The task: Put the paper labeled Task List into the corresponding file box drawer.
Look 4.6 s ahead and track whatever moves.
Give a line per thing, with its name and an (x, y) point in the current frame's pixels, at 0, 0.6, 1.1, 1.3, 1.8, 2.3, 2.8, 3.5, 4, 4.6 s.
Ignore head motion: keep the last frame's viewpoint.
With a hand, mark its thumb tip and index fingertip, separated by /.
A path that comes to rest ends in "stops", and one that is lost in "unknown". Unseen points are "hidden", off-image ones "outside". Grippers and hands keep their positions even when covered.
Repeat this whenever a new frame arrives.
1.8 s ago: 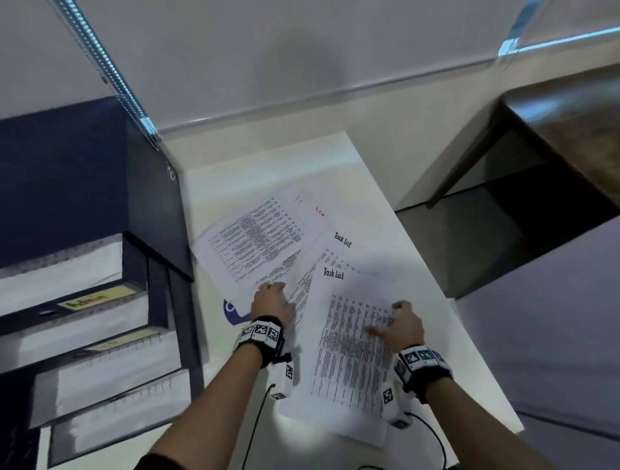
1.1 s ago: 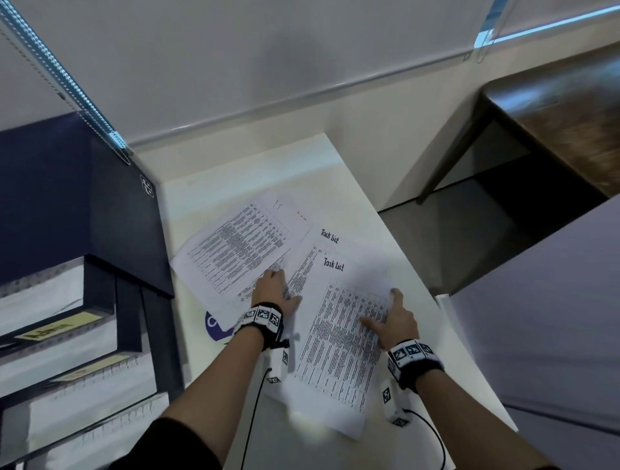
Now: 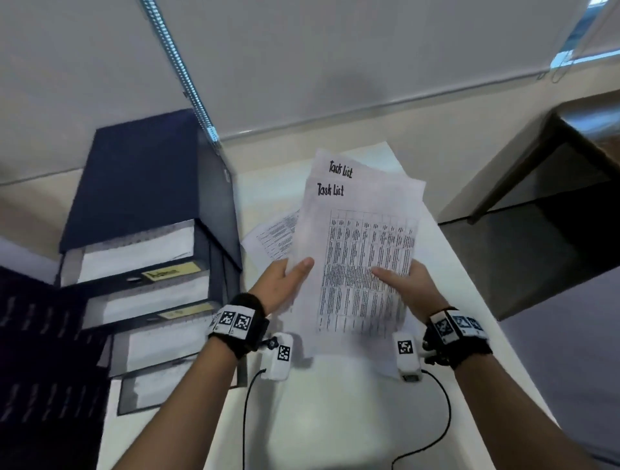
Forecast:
Task List sheets: (360, 266) (232, 371) (205, 364) (208, 356) (201, 331) (210, 332) (158, 354) stops
sheets marked HR in black: hidden (375, 282) (375, 282) (375, 282) (375, 282) (375, 282) (367, 291) (364, 285) (379, 304) (386, 274)
left hand: (311, 262)/(305, 277) (109, 396)/(113, 364) (90, 445)/(92, 411) (105, 425)/(104, 396) (115, 373)/(119, 359) (140, 353)/(129, 351) (297, 310)/(295, 302) (349, 315)/(352, 305) (345, 293)/(336, 286) (352, 273)/(340, 264)
right hand: (370, 269)/(376, 261) (209, 388)/(218, 356) (182, 380)/(203, 375) (191, 407)/(215, 395) (209, 356)/(217, 336) (295, 301)/(297, 297) (369, 315)/(399, 297) (391, 301)/(412, 307) (401, 316)/(414, 321) (401, 275)/(422, 265)

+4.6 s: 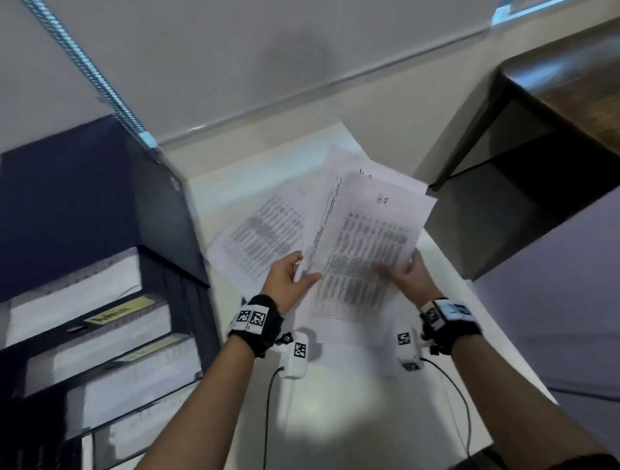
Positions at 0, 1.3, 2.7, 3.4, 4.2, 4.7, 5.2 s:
sheets marked HR in black: (360, 264) (105, 411) (96, 348) stops
sheets marked IT: (262, 235) (262, 235) (262, 235) (304, 278) (336, 297) (328, 264) (209, 344)
sheets marked HR in red: hidden hidden hidden (319, 211) (290, 262) (291, 311) (291, 311)
left hand: (324, 272)/(311, 263) outside (207, 319)/(216, 314) (274, 279)/(255, 270) (286, 304)/(275, 295) (269, 277)/(251, 266) (114, 398)/(61, 349)
right hand: (374, 265)/(395, 249) (119, 386)/(122, 361) (264, 300)/(259, 277) (306, 281)/(334, 276) (347, 302)/(358, 296) (334, 263)/(338, 266) (194, 379)/(191, 293)

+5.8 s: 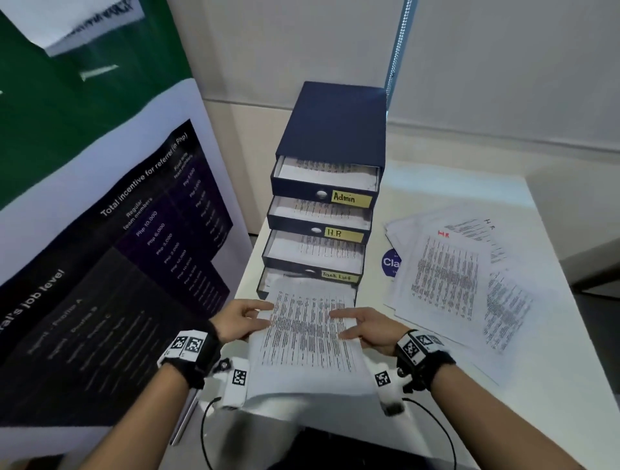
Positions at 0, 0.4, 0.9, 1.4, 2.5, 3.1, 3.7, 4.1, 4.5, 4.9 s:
sheets marked IT: (310, 334) (310, 307) (317, 291) (277, 292) stops
sheets marked HR in red: (446, 278) (446, 278) (446, 278) (447, 273) (453, 287) (429, 244) (322, 266) (319, 239) (319, 219) (328, 217)
left hand: (269, 326)/(274, 309) (279, 291)/(272, 280) (279, 280)/(281, 275) (376, 289)/(375, 289) (426, 282)/(416, 274) (393, 231)/(380, 204) (279, 250)/(277, 233) (277, 243)/(280, 232) (280, 230)/(281, 225) (295, 204)/(292, 211)
right hand: (344, 335)/(332, 315) (340, 351)/(330, 335) (373, 297)/(370, 297) (457, 306)/(491, 302) (481, 311)/(484, 306) (465, 234)/(460, 222) (364, 246)/(358, 227) (359, 256)/(349, 244) (357, 228)/(352, 222) (375, 215)/(370, 213)

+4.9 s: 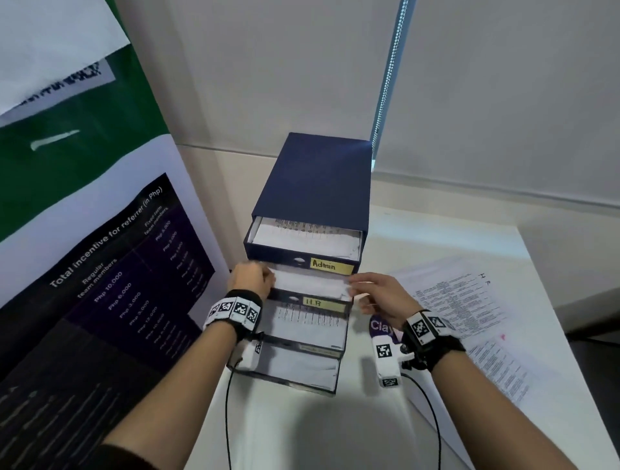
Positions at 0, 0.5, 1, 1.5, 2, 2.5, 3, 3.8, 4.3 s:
sheets marked HR in black: (460, 300) (446, 313) (440, 332) (431, 358) (431, 367) (448, 306) (319, 334) (295, 311) (298, 293)
left hand: (271, 271)/(268, 278) (414, 326)/(410, 327) (412, 330)/(415, 333) (425, 335)/(410, 322) (428, 344)/(413, 320) (441, 284)/(422, 291) (277, 340)/(269, 318) (241, 327)/(247, 304) (269, 289)/(263, 276)
right hand: (358, 288)/(352, 284) (435, 368)/(431, 370) (467, 349)/(486, 356) (476, 390)/(480, 387) (488, 396)/(510, 389) (489, 330)/(488, 321) (345, 338)/(375, 284) (323, 328)/(316, 311) (332, 319)/(319, 310)

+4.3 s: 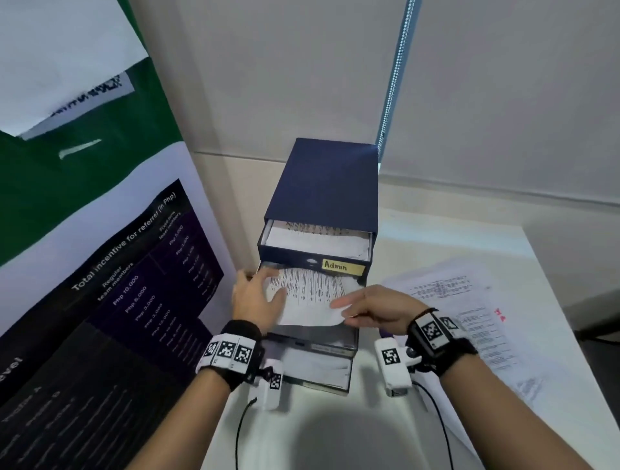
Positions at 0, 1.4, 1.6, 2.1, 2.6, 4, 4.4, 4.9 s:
sheets marked HR in black: (310, 294) (318, 285) (282, 280) (299, 284) (299, 284) (299, 284) hidden hidden
sheets marked HR in red: (480, 325) (480, 325) (477, 341) (434, 375) (439, 368) (418, 312) (332, 322) (312, 366)
left hand: (284, 289)/(278, 277) (311, 288)/(306, 296) (345, 293)/(347, 294) (416, 333)/(411, 321) (433, 326)/(433, 316) (418, 300)/(410, 289) (301, 364)/(291, 326) (268, 389)/(258, 345)
right hand: (346, 317)/(334, 309) (370, 288)/(364, 280) (433, 330)/(433, 320) (484, 380)/(514, 375) (497, 373)/(513, 375) (479, 343)/(469, 324) (364, 346)/(363, 324) (350, 362)/(346, 336)

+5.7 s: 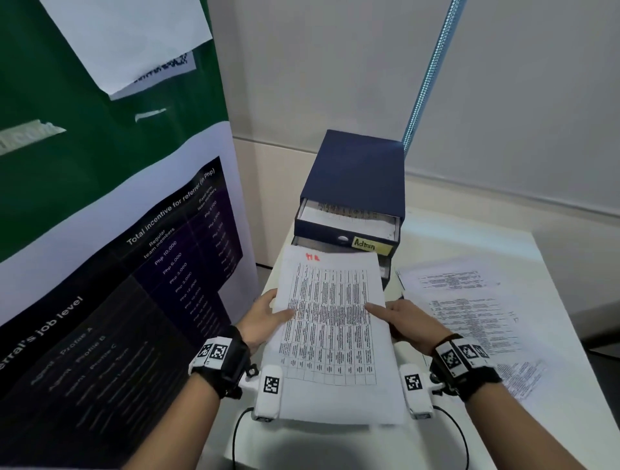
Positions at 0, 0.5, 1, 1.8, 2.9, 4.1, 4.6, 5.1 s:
sheets marked HR in red: (329, 325) (333, 292) (337, 261) (333, 261) (333, 261) hidden hidden hidden
sheets faintly marked HR: (470, 320) (470, 320) (470, 320) (478, 338) (488, 350) (347, 334) (338, 309) (336, 272)
left hand: (294, 312)/(292, 296) (298, 290)/(288, 272) (303, 260)/(303, 259) (446, 308)/(448, 299) (464, 323)/(432, 318) (311, 311)/(299, 287) (300, 299)/(292, 274) (309, 259)/(300, 253)
right hand: (363, 304)/(377, 327) (375, 275)/(370, 294) (375, 268)/(379, 269) (453, 356)/(452, 359) (511, 380)/(514, 376) (382, 307)/(376, 310) (369, 291)/(365, 306) (369, 295)/(380, 296)

